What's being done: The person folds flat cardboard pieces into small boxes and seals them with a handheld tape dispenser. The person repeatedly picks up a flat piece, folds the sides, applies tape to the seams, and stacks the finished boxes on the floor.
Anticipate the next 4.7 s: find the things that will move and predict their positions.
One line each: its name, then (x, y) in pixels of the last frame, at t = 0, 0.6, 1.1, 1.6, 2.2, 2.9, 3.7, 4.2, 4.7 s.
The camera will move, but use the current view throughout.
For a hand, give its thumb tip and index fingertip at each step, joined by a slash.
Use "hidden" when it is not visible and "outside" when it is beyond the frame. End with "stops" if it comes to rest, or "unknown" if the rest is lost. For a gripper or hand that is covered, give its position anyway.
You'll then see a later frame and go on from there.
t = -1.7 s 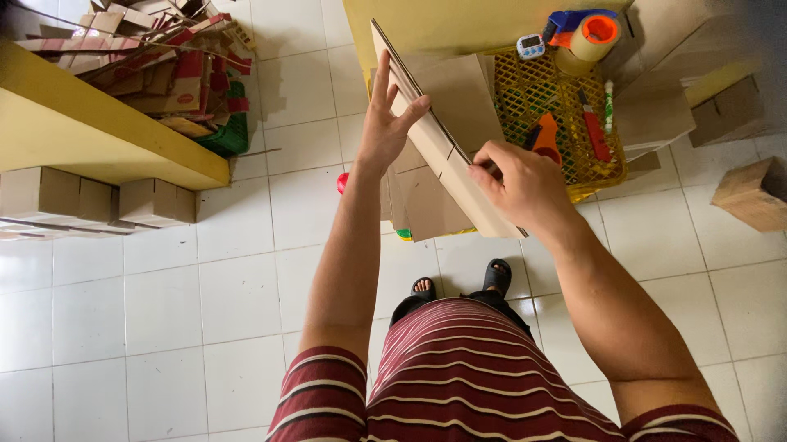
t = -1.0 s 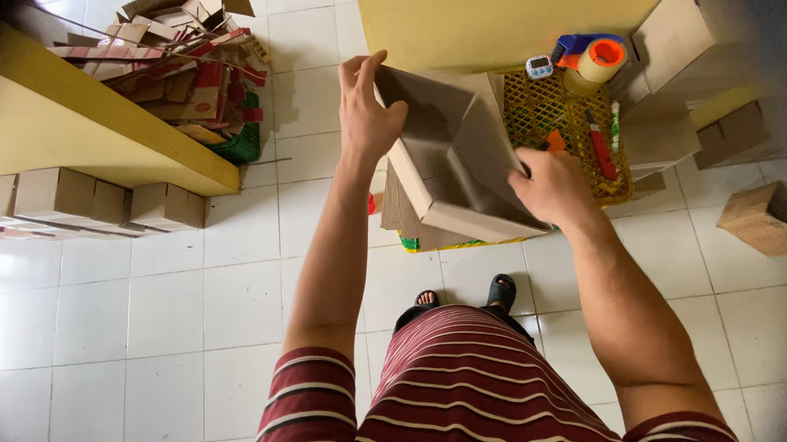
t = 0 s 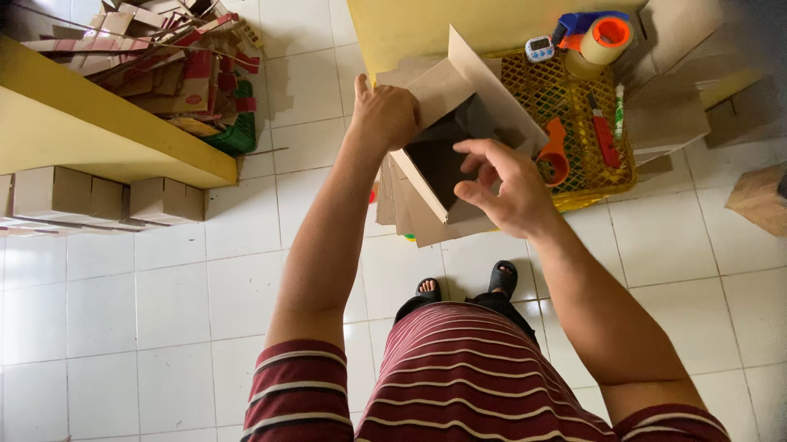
small brown cardboard box: (461, 129) (458, 136) (455, 130) (437, 143) (440, 149) (445, 151) (432, 160) stops
blue and orange handheld tape dispenser: (552, 153) (552, 153) (552, 153) (552, 153) (552, 153) (572, 121) (437, 135) (433, 136) (424, 133)
left hand: (407, 126)/(412, 133) (441, 88)/(437, 71) (394, 94)/(394, 110) (402, 98)/(392, 111) (401, 100)/(393, 106) (405, 99)/(396, 109) (437, 110)/(440, 133) (419, 90)/(416, 100) (409, 111)/(404, 117)
right hand: (458, 192)/(462, 154) (452, 184)/(456, 150) (591, 79)/(584, 70) (423, 101)/(420, 72) (448, 82)/(453, 62) (587, 150)/(600, 136) (462, 181)/(488, 137) (456, 183)/(468, 133) (449, 180)/(458, 127)

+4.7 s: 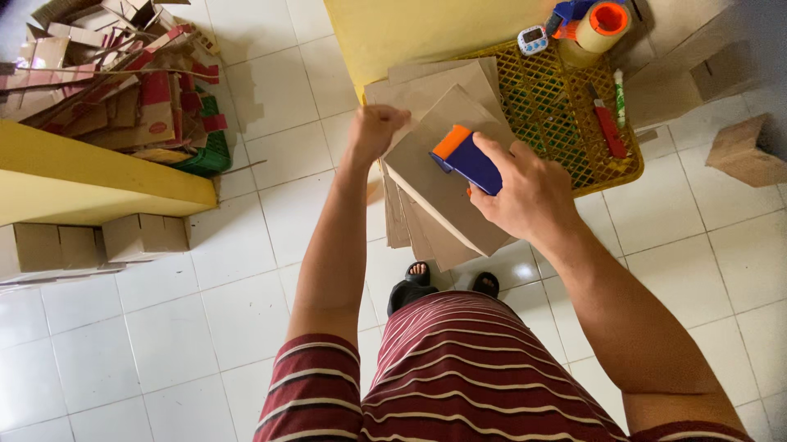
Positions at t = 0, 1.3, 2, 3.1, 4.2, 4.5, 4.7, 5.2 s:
small brown cardboard box: (453, 169) (458, 152) (455, 157) (473, 158) (448, 156) stops
blue and orange handheld tape dispenser: (469, 160) (537, 229) (534, 241) (575, 176) (554, 144) (562, 127) (569, 129) (555, 132)
left hand: (409, 112)/(403, 118) (501, 183)/(486, 138) (486, 185)/(481, 147) (412, 150)/(346, 100) (505, 102)/(509, 113) (458, 57)/(459, 69) (413, 36)/(412, 48) (426, 62)/(404, 65)
right hand: (475, 188)/(480, 133) (529, 250)/(538, 208) (527, 250)/(540, 212) (556, 199)/(560, 172) (551, 170)/(586, 112) (560, 159)/(572, 103) (576, 159)/(582, 106) (559, 161)/(570, 107)

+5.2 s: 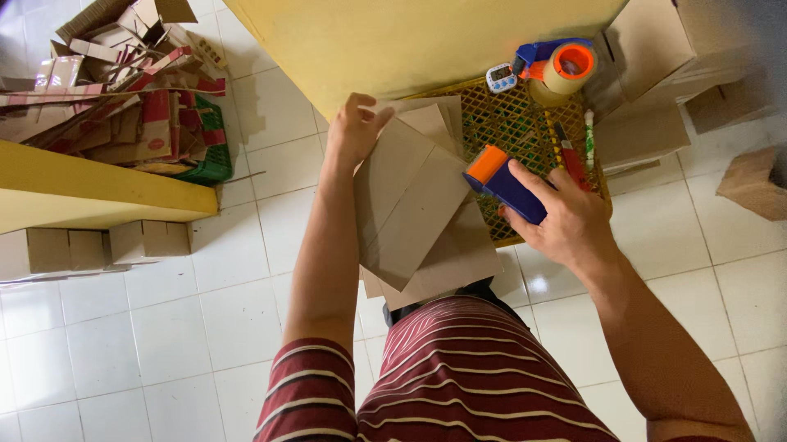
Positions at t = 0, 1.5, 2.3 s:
blue and orange handheld tape dispenser: (507, 184) (519, 204) (519, 204)
left hand: (393, 107)/(377, 106) (422, 129)/(402, 121) (400, 106)/(398, 102)
right hand: (509, 213)/(515, 165) (469, 151)/(473, 150) (427, 145)/(450, 112)

